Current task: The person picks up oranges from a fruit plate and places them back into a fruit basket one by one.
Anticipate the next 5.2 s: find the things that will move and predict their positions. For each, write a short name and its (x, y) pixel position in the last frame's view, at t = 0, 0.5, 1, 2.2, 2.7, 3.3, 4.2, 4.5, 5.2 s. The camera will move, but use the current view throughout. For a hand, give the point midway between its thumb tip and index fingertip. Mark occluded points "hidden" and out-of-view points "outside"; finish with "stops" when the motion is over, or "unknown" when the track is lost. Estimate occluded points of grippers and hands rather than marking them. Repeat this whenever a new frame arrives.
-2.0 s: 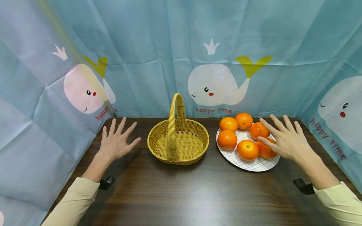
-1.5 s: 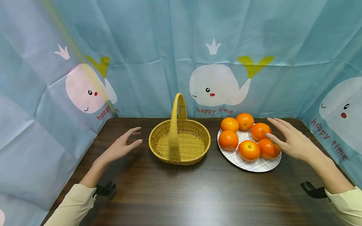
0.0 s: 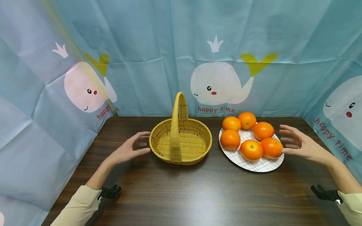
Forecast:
orange: (271, 148) (272, 148) (274, 148) (269, 129) (250, 127) (231, 129) (207, 133) (203, 136) (199, 142)
right hand: (280, 138) (274, 148) (274, 148) (272, 130) (253, 128) (232, 130) (206, 134) (201, 137) (216, 133)

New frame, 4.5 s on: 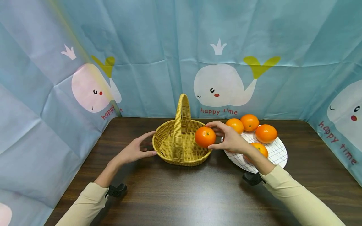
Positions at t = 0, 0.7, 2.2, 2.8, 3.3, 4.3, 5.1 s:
orange: (205, 137) (201, 143) stops
orange: (257, 153) (257, 153) (257, 153) (257, 153) (258, 152) (254, 141) (238, 131)
right hand: (204, 138) (219, 135) (267, 150) (258, 154) (258, 153) (255, 142) (238, 133)

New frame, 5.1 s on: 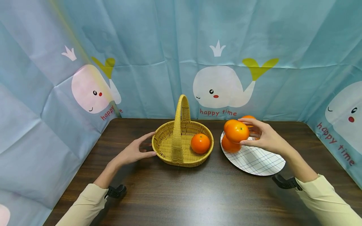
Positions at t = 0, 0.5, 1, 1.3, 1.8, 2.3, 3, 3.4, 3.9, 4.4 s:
orange: (237, 132) (223, 130) (207, 123) (203, 122) (198, 124) (182, 139) stops
right hand: (237, 134) (223, 129) (205, 123) (201, 121) (196, 123) (203, 123) (228, 126) (238, 132) (241, 140) (237, 143)

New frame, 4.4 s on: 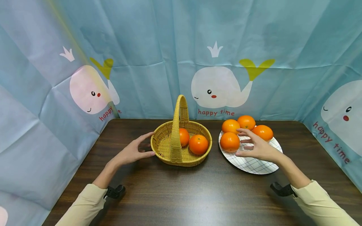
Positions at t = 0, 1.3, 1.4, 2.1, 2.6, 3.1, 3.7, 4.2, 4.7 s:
orange: (230, 143) (231, 142) (232, 142) (236, 138) (231, 134) (221, 130) (215, 125) (206, 122) (200, 123)
right hand: (234, 143) (231, 143) (232, 143) (237, 138) (232, 135) (221, 131) (215, 125) (205, 122) (199, 123)

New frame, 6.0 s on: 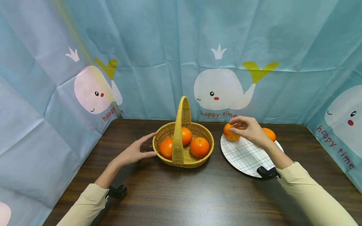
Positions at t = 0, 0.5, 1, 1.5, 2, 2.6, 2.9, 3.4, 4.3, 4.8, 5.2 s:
orange: (266, 136) (266, 136) (266, 136) (266, 136) (266, 136) (265, 137) (267, 137) (271, 134) (253, 123) (238, 123) (229, 124)
right hand: (227, 128) (243, 127) (250, 126) (256, 123) (266, 126) (264, 134) (266, 135) (271, 131) (252, 121) (238, 121) (228, 123)

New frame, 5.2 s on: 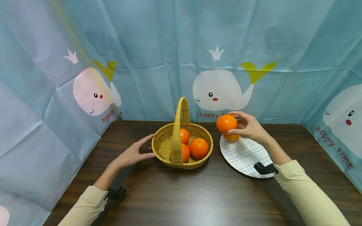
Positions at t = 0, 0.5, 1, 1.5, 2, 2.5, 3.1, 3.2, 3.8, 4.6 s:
orange: (227, 124) (218, 124) (209, 124) (198, 125) (187, 136) stops
right hand: (226, 123) (218, 123) (208, 123) (198, 124) (198, 125) (223, 122) (244, 122) (246, 122) (251, 125) (246, 126)

